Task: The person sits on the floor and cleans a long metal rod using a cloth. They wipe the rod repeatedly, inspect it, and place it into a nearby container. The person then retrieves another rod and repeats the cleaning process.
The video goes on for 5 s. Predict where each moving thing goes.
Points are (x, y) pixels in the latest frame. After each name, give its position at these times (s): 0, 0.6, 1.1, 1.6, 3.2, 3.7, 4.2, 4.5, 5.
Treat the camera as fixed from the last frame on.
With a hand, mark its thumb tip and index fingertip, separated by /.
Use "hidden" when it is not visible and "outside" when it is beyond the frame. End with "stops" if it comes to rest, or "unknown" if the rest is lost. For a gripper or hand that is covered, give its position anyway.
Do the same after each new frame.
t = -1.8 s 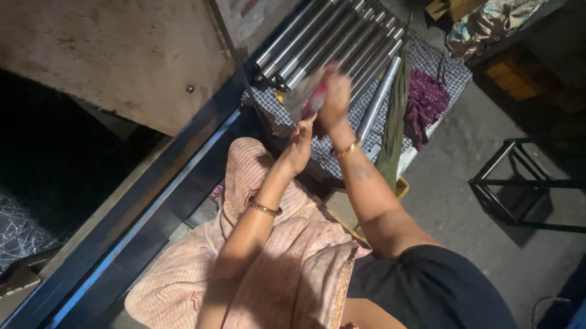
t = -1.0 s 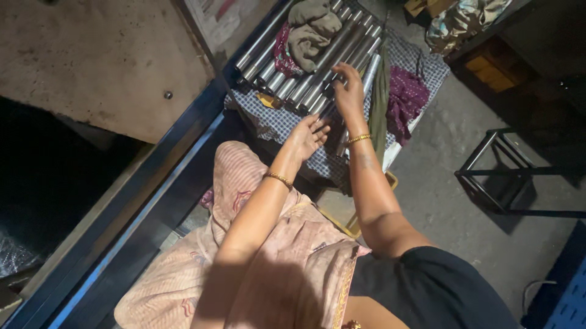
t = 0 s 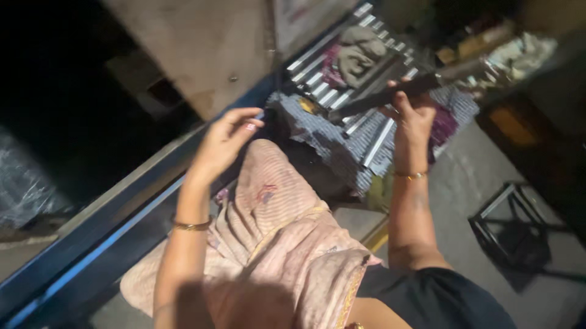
dark metal rod with shiny ends: (407, 89) (79, 128) outside outside outside hidden hidden hidden hidden
left hand: (255, 129)/(261, 116) outside outside outside unknown
right hand: (399, 92)/(405, 81) (170, 104)/(153, 65) outside outside outside outside outside outside outside

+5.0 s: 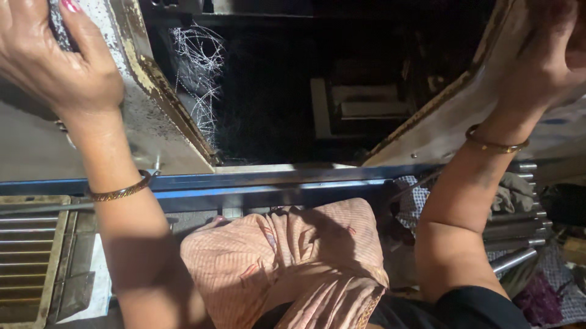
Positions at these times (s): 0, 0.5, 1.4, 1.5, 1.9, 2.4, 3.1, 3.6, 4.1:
left hand: (71, 24)/(59, 6) (72, 22)/(62, 14) (77, 20)/(66, 10) (77, 15)/(69, 5) (84, 20)/outside (92, 22)/outside (96, 17)/outside (97, 18)/outside (96, 17)/outside
right hand: (565, 8)/(550, 1) (560, 10)/(553, 7) (567, 7)/outside (558, 13)/outside (516, 30)/(537, 7) (511, 26)/(499, 18) (512, 23)/(500, 19) (510, 27)/(497, 22) (514, 25)/(501, 19)

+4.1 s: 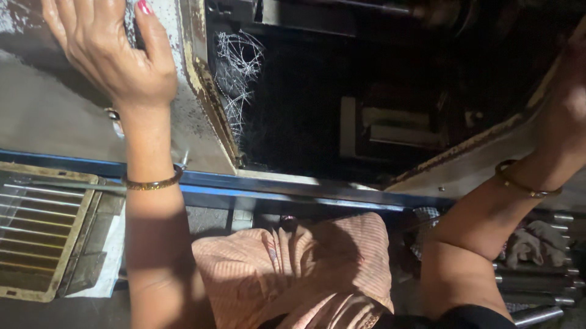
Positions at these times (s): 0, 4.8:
left hand: (146, 16)/outside (363, 220)/(340, 198)
right hand: (572, 70)/(557, 61) (435, 193)/(460, 186)

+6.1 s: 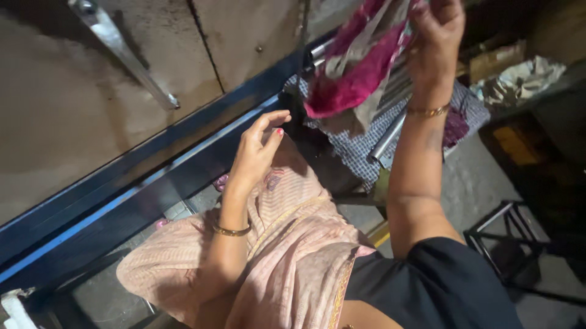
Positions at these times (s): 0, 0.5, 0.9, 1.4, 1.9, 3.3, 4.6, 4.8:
grey and magenta floral cloth: (359, 69) (278, 136) (266, 127) (269, 132) (219, 135) (235, 136) (127, 196) (134, 192)
polished steel rod: (388, 134) (388, 134) (388, 134) (388, 134) (388, 134) (355, 92) (133, 257) (123, 263)
left hand: (281, 131)/(285, 114) (274, 127)/(282, 110) (265, 114)/(278, 95) (250, 110)/(269, 117) (214, 131)/(229, 131) (237, 134)/(223, 120) (82, 204)/(83, 193) (95, 203)/(92, 194)
right hand: (424, 7)/outside (296, 114)/(270, 85) (262, 138)/(249, 98) (256, 133)/(244, 105) (319, 90)/(320, 73) (346, 126)/(354, 101) (250, 195)/(252, 197) (252, 197)/(246, 199)

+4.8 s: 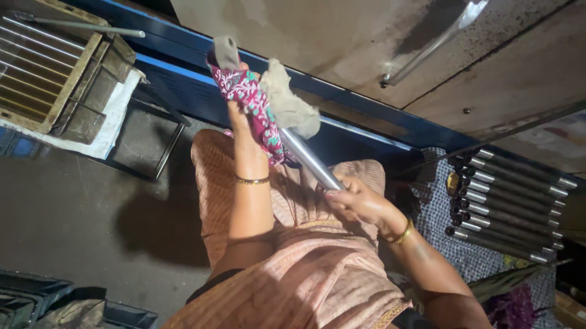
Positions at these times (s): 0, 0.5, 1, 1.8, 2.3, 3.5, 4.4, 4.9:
grey and magenta floral cloth: (263, 105) (252, 96) (258, 102) (295, 92) (348, 126) (362, 159) (347, 144) (339, 185)
polished steel rod: (295, 146) (298, 138) (296, 140) (322, 117) (329, 81) (361, 117) (299, 131) (288, 147)
left hand: (246, 86)/(252, 80) (246, 79)/(237, 66) (242, 74)/(252, 67) (300, 75)/(310, 81) (370, 118)/(370, 126) (296, 109)/(308, 69) (209, 82)/(217, 109) (208, 111)/(209, 124)
right hand: (330, 195)/(321, 191) (336, 194)/(342, 168) (340, 203)/(337, 189) (348, 177)/(358, 155) (356, 163)/(353, 162) (356, 170)/(355, 132) (344, 152)/(343, 138) (338, 185)/(330, 173)

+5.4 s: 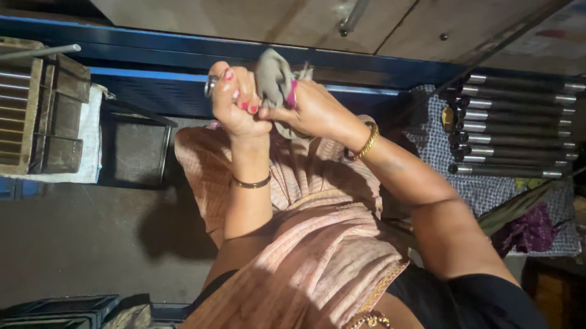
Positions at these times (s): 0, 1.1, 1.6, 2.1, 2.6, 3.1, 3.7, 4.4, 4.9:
grey and magenta floral cloth: (279, 87) (280, 105) (316, 120) (329, 151) (322, 126) (366, 52) (401, 64) (462, 102) (481, 122)
polished steel rod: (252, 99) (243, 102) (252, 114) (245, 130) (237, 67) (311, 82) (346, 123) (319, 95) (318, 83)
left hand: (222, 70)/(227, 89) (214, 82)/(217, 97) (162, 77)/(177, 100) (147, 99)/(162, 112) (267, 59)/(265, 78) (312, 89)/(309, 74) (358, 145)/(359, 130) (339, 131)/(324, 131) (343, 110)/(327, 115)
right hand: (264, 121)/(271, 100) (268, 132)/(281, 117) (310, 143)/(329, 125) (325, 140)/(318, 150) (307, 134)/(306, 120) (347, 70)/(357, 42) (408, 75)/(386, 53) (507, 86)/(508, 79) (527, 128)/(524, 129)

